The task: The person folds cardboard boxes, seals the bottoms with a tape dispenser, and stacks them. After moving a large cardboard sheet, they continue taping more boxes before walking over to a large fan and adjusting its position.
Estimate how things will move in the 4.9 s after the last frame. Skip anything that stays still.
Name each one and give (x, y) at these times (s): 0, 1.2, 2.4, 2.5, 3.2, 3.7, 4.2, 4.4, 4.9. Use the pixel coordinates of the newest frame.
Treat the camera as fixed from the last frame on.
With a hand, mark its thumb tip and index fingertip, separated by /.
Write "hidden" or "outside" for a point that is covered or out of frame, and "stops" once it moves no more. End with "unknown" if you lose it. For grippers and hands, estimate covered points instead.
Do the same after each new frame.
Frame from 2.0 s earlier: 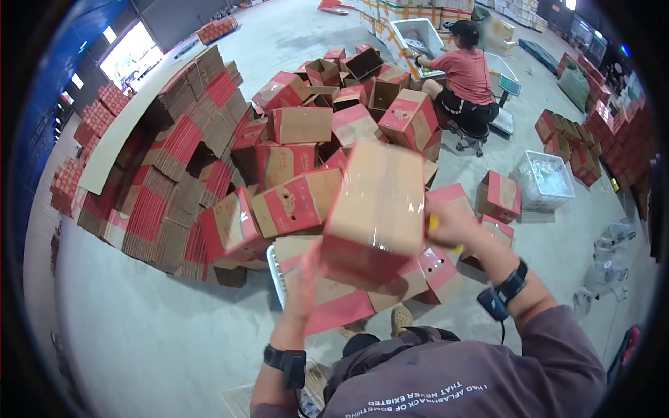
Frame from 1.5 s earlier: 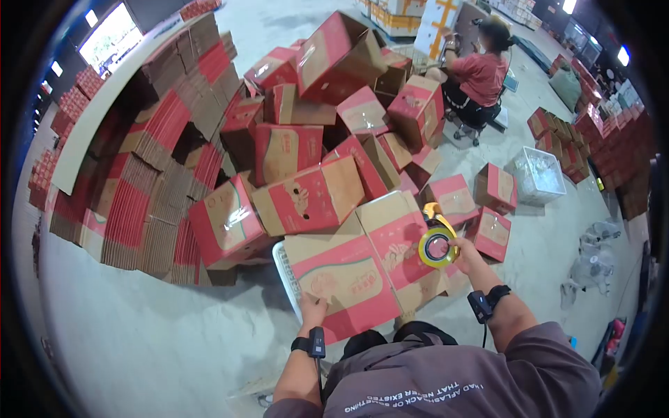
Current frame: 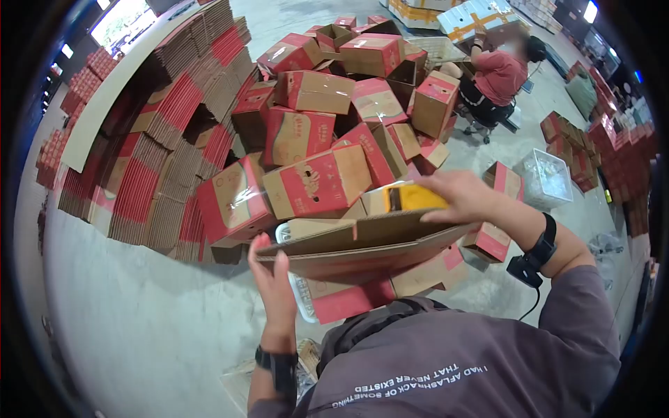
yellow tape dispenser: (415, 198) (395, 224) (313, 183) (278, 214) (367, 256) (383, 190) (394, 138) (328, 200) (488, 263)
red and brown cardboard box: (366, 251) (379, 273) (356, 269) (340, 275) (375, 271) (399, 245) (384, 255) (362, 264) (388, 249)
left hand: (280, 256)/(259, 237) (357, 340)/(369, 321) (397, 296)/(384, 258) (396, 295)/(382, 258) (392, 294)/(382, 274) (391, 290)/(384, 266) (397, 312)/(402, 280) (403, 311)/(402, 274) (408, 304)/(408, 268)
right hand: (428, 221)/(424, 184) (408, 216)/(392, 195) (299, 174)/(306, 152) (250, 217)/(261, 197) (390, 265)/(371, 236) (449, 263)/(447, 242) (365, 128)/(375, 113) (298, 203)/(307, 184) (479, 269)/(480, 247)

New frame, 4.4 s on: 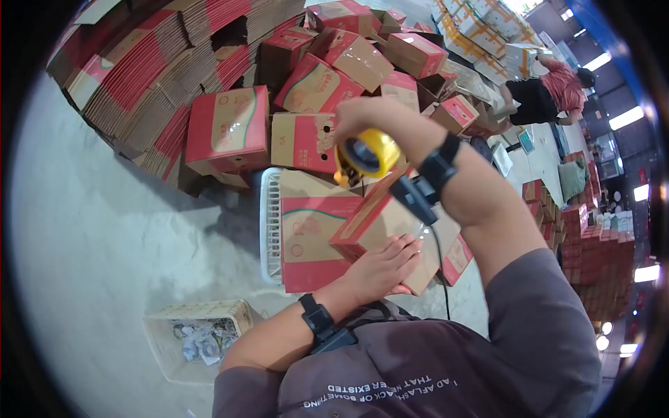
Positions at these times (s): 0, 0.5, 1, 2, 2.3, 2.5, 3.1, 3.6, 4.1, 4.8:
yellow tape dispenser: (366, 156) (500, 266) (445, 264) (408, 254) (420, 233) (432, 237) (449, 262) (436, 249) (453, 225) (419, 157)
red and brown cardboard box: (395, 230) (421, 221) (422, 208) (379, 17) stops
red and brown cardboard box: (316, 230) (316, 230) (316, 230) (365, 226) (358, 228) (366, 225) (395, 250) (406, 252) (402, 238) (403, 238)
left hand: (406, 292)/(420, 254) (411, 287)/(427, 250) (398, 234)/(380, 206) (303, 232)/(296, 221) (304, 246)/(298, 233) (323, 253)/(315, 234) (322, 193)/(304, 171) (321, 182)/(303, 160) (317, 202)/(307, 171) (394, 269)/(395, 252)
right hand: (336, 145)/(347, 131) (495, 268)/(494, 251) (434, 245)/(434, 229) (420, 265)/(412, 255) (426, 246)/(423, 240) (442, 244)/(435, 239) (462, 299)/(464, 251) (450, 269)/(445, 235) (460, 250)/(462, 215) (435, 179)/(430, 146)

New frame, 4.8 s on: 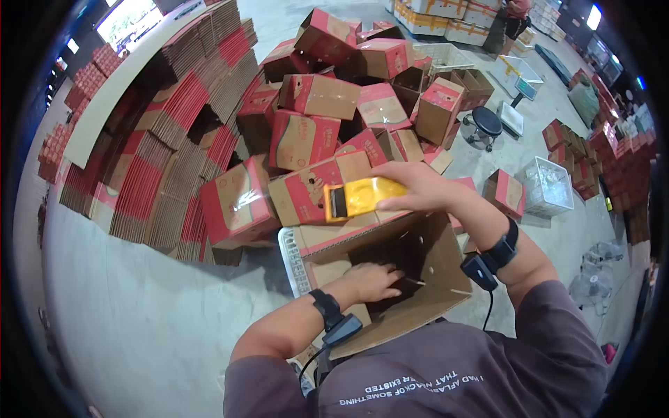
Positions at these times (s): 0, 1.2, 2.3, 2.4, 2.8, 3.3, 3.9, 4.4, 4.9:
yellow tape dispenser: (364, 198) (404, 212) (269, 229) (279, 241) (300, 259) (450, 274) (411, 151) (352, 218) (448, 267)
red and brown cardboard box: (382, 272) (370, 259) (341, 273) (341, 277) (356, 277) (380, 258) (384, 266) (378, 267) (406, 238)
left hand: (397, 294)/(398, 276) (319, 241)/(302, 227) (368, 301)/(353, 265) (367, 302)/(354, 268) (367, 307)/(355, 277) (378, 302)/(369, 277) (375, 325)/(383, 294) (393, 316)/(391, 279) (402, 306)/(405, 268)
right hand: (384, 213)/(375, 179) (423, 203)/(416, 194) (244, 235)/(251, 220) (256, 247)/(260, 230) (296, 261)/(291, 235) (447, 287)/(445, 264) (389, 136)/(398, 122) (322, 219)/(333, 199) (442, 279)/(444, 260)

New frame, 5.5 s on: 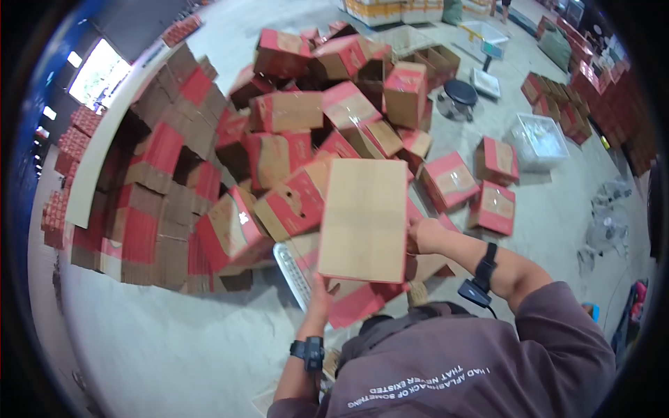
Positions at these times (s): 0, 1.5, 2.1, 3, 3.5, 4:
yellow tape dispenser: hidden (464, 249) (446, 240) (427, 222) (451, 210) (408, 255)
red and brown cardboard box: (364, 219) (401, 80) stops
red and brown cardboard box: (293, 201) (312, 165) (269, 162) hidden hidden hidden
red and brown cardboard box: (350, 296) (350, 296) (350, 296) (356, 243) (352, 269) (343, 266)
left hand: (314, 271)/(321, 261) (320, 161)/(305, 158) (280, 144)/(250, 120) (319, 283)/(312, 277) (295, 296)/(291, 283) (285, 239)/(270, 229)
right hand: (415, 249)/(404, 230) (479, 253)/(468, 251) (461, 250)/(451, 245) (437, 227)/(433, 225) (461, 216)/(454, 210) (429, 279)/(421, 235)

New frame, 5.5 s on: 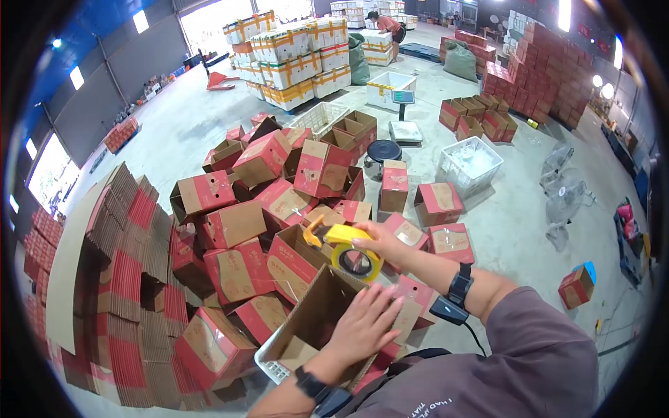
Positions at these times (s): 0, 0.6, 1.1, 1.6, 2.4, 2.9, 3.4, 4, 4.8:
yellow tape dispenser: (348, 249) (302, 320) (327, 295) (333, 290) (269, 294) (267, 357) (342, 338) (396, 297) (286, 322)
red and brown cardboard box: (334, 326) (354, 345) (341, 345) (345, 343) (311, 349) (321, 364) (312, 364) (319, 345) (316, 361)
left hand: (396, 326)/(397, 296) (379, 369)/(378, 346) (293, 358)/(276, 344) (290, 345)/(277, 334) (355, 367)/(332, 343) (356, 368)/(330, 348) (352, 370)/(334, 356) (300, 360)/(278, 348) (357, 376)/(337, 352)
right hand: (354, 241)/(351, 229) (301, 310)/(287, 299) (334, 286)/(325, 277) (367, 315)/(343, 261) (268, 298)/(258, 270) (251, 367)/(248, 352) (366, 340)/(343, 324) (389, 306)/(380, 293) (265, 330)/(264, 314)

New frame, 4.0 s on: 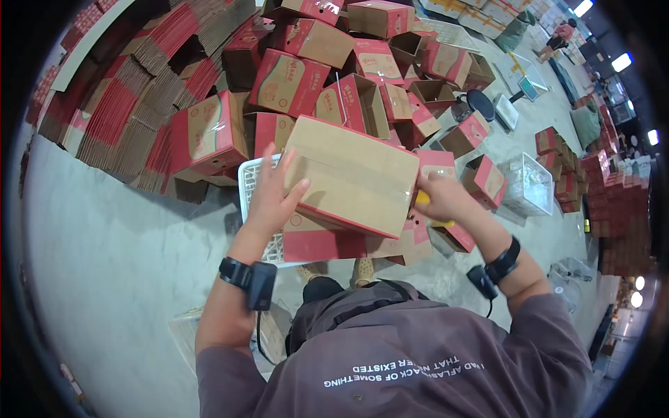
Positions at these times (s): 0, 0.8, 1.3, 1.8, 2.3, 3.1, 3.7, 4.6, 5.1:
yellow tape dispenser: (432, 205) (313, 143) (436, 247) (432, 179) (415, 196) (403, 183) (389, 169) (361, 121) (478, 74)
red and brown cardboard box: (350, 176) (321, 198) (356, 159) (432, 108) (545, 52) stops
red and brown cardboard box: (345, 242) (345, 242) (345, 242) (345, 242) (355, 201) (350, 192) (345, 182) (348, 207) (355, 206)
left hand: (303, 184)/(292, 153) (342, 246)/(348, 204) (355, 240)/(365, 198) (306, 131)/(312, 121) (301, 214)/(295, 204) unknown
right hand: (420, 207)/(420, 188) (285, 136)/(295, 122) (423, 239)/(431, 224) (421, 175)/(424, 155) (423, 200)/(422, 197) unknown

